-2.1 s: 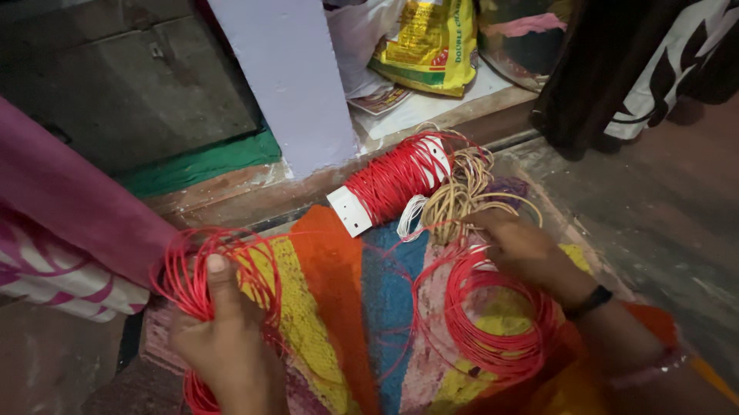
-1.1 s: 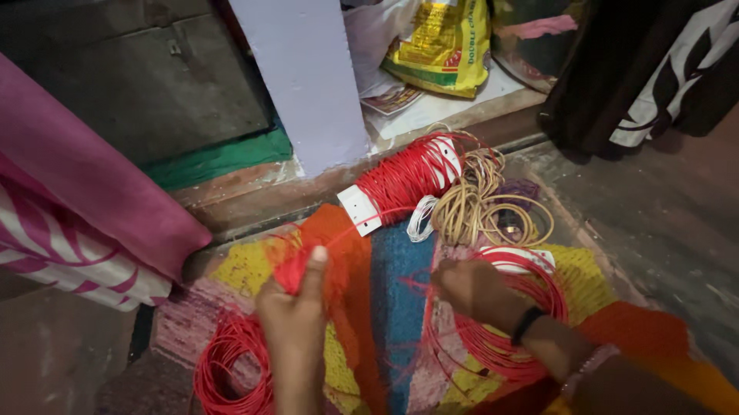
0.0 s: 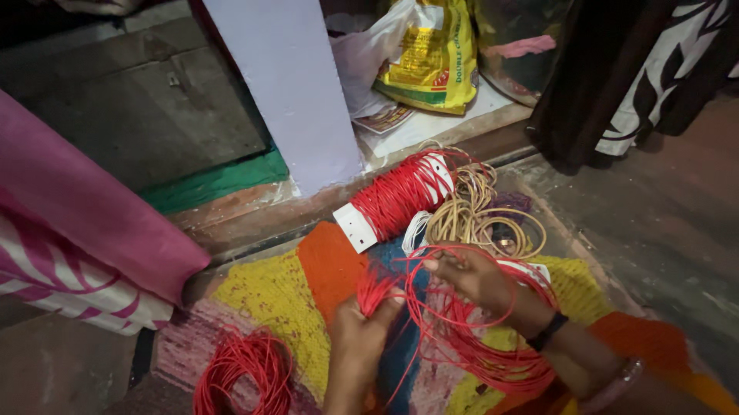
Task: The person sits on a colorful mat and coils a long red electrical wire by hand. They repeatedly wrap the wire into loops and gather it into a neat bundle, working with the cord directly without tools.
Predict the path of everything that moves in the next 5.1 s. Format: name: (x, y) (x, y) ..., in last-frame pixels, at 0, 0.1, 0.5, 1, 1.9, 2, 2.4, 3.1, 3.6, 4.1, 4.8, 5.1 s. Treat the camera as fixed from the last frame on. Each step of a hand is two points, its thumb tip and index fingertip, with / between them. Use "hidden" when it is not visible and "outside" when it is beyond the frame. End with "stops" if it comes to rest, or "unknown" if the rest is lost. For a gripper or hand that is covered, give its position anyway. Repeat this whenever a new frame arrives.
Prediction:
long red electrical wire: (379, 294) (390, 299) (372, 293) (363, 290) (355, 290) (362, 290) (377, 299) (399, 301) (322, 284) (281, 297) (305, 278) (281, 280)
left hand: (400, 301)/(400, 303) (409, 305)/(409, 304) (394, 295)/(395, 294) (384, 292)/(384, 290) (372, 283)/(375, 281) (379, 284)/(381, 287) (400, 298)/(404, 302) (410, 307)/(412, 306) (345, 278)/(326, 279) (298, 284)/(300, 286) (280, 279)/(295, 277) (247, 289)/(267, 283)
right hand: (432, 262)/(429, 265) (429, 265)/(427, 267) (411, 296)/(424, 250) (427, 312)/(414, 258) (426, 286)/(430, 250) (426, 281)/(427, 256) (403, 320)/(384, 281) (445, 242)/(441, 244) (458, 232)/(455, 227) (419, 349)/(407, 332) (412, 308)/(416, 246) (423, 335)/(412, 270)

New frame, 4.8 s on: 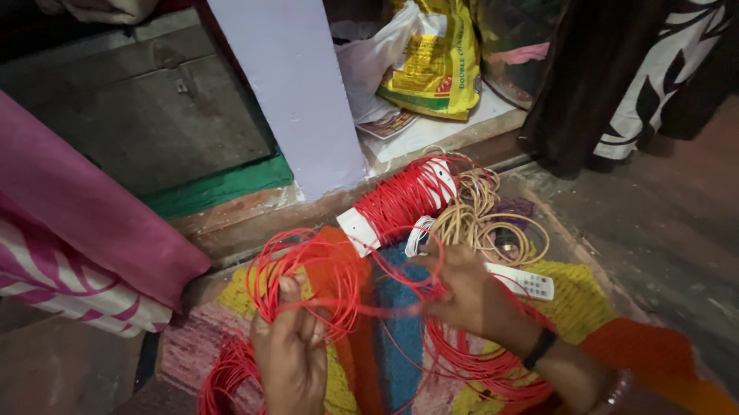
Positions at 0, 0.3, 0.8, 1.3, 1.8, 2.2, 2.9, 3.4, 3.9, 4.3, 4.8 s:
long red electrical wire: (306, 282) (282, 284) (277, 312) (315, 316) (314, 291) (249, 319) (376, 286) (379, 300) (381, 302) (369, 309) (366, 301)
left hand: (282, 284)/(297, 281) (249, 294)/(268, 287) (285, 296)/(283, 308) (288, 295)/(292, 311) (247, 291)/(275, 297) (212, 313)/(242, 306) (404, 302)/(394, 298) (411, 313)/(396, 321) (406, 307)/(400, 320) (395, 317)/(395, 318) (391, 313)/(390, 310)
right hand: (413, 313)/(416, 251) (424, 340)/(413, 275) (480, 263)/(493, 203) (466, 257)/(463, 258) (424, 296)/(419, 288) (435, 313)/(416, 304) (417, 332)/(424, 296) (443, 291)/(439, 282) (464, 241)/(456, 248) (490, 226)/(485, 232) (426, 290)/(425, 270)

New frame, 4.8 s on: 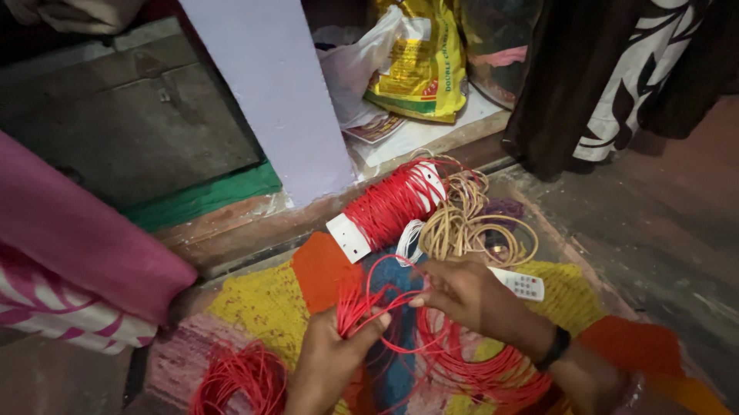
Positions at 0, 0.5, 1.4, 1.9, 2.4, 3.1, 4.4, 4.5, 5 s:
long red electrical wire: (358, 309) (311, 308) (295, 292) (245, 309) (210, 320) (246, 293) (283, 291) (285, 291) (264, 303)
left hand: (383, 320)/(383, 317) (330, 302)/(334, 313) (314, 292)/(330, 294) (241, 296)/(253, 309) (212, 306)/(224, 303) (245, 293)/(260, 292) (296, 282)/(312, 285) (301, 282)/(315, 287) (271, 288)/(287, 292)
right hand: (417, 296)/(417, 275) (475, 227)/(485, 237) (443, 260)/(450, 237) (456, 286)/(451, 294) (523, 233)/(514, 214) (396, 334)/(390, 316) (417, 293)/(421, 303) (415, 294)/(422, 307) (425, 288)/(427, 308)

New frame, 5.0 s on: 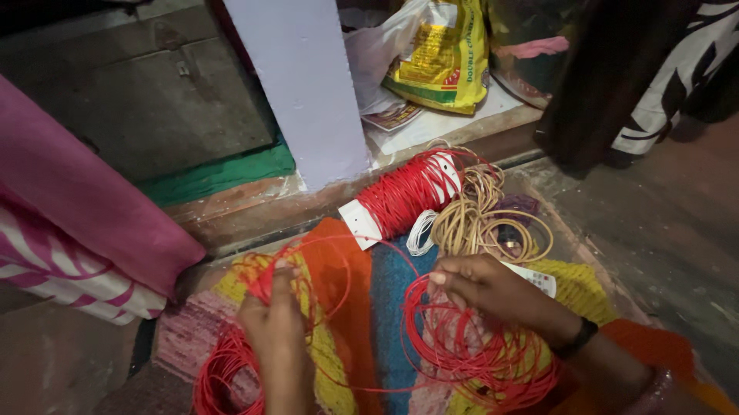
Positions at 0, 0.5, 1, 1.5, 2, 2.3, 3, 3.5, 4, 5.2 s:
long red electrical wire: (275, 282) (332, 265) (381, 285) (313, 277) (320, 289) (313, 257) (389, 272) (383, 274) (384, 275) (421, 311)
left hand: (282, 269)/(298, 274) (355, 262)/(358, 284) (403, 287)/(392, 295) (341, 277)/(344, 280) (329, 274)/(342, 294) (331, 264)/(344, 273) (405, 287)/(410, 286) (392, 283)/(399, 305) (386, 283)/(391, 317) (409, 282)/(400, 298)
right hand: (437, 278)/(437, 298) (430, 282)/(430, 304) (430, 272)/(437, 280) (472, 229)/(468, 242) (451, 254)/(448, 267) (433, 276)/(441, 293) (428, 284)/(437, 300) (440, 284)/(440, 274) (417, 298)/(417, 272) (417, 313)/(407, 293)

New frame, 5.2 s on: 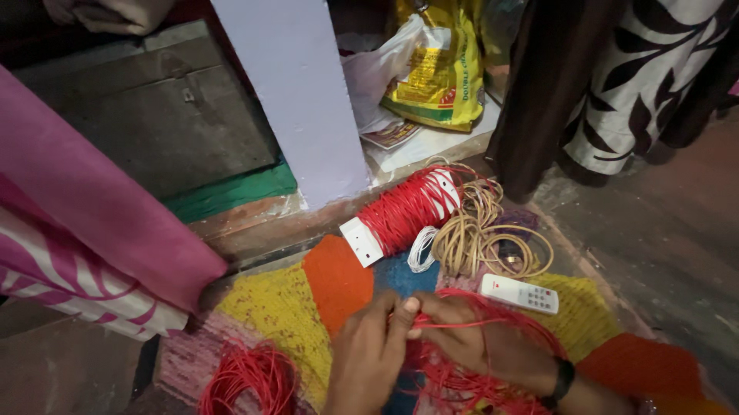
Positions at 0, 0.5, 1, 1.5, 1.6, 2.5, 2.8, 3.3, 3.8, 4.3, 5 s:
long red electrical wire: (421, 329) (434, 338) (408, 328) (405, 336) (414, 332) (327, 309) (316, 310) (245, 314) (184, 336) (306, 303) (314, 314)
left hand: (409, 300)/(400, 316) (431, 322)/(426, 306) (338, 299)/(341, 297) (338, 298)/(359, 293) (389, 320)/(394, 305) (281, 287)/(303, 310) (255, 288)/(277, 309) (169, 313)/(197, 325) (95, 366)/(128, 369) (243, 291)/(268, 308) (241, 301)/(267, 324)
right hand: (417, 331)/(407, 311) (430, 328)/(418, 304) (442, 309)/(444, 315) (430, 313)/(434, 323) (423, 316)/(435, 323) (454, 292)/(410, 303) (441, 315)/(461, 324) (467, 287)/(467, 286) (548, 250)/(553, 244) (469, 259)/(458, 242) (450, 259)/(452, 272)

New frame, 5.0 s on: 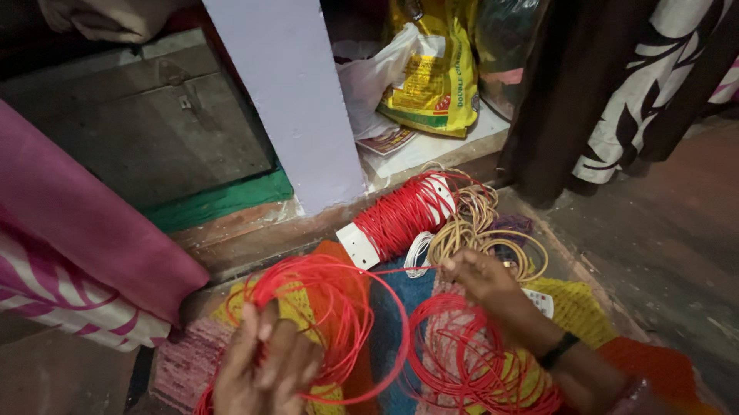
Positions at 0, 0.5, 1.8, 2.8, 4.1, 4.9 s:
long red electrical wire: (312, 320) (273, 317) (325, 297) (366, 311) (266, 300) (334, 297)
left hand: (239, 308)/(265, 331) (186, 318)/(209, 316) (357, 298)/(378, 299) (390, 318)/(385, 312) (305, 292)/(291, 291) (359, 297)/(351, 302)
right hand: (447, 264)/(449, 278) (463, 254)/(474, 264) (410, 328)/(416, 324) (440, 287)/(446, 306) (441, 303)/(430, 302) (431, 311)/(427, 271)

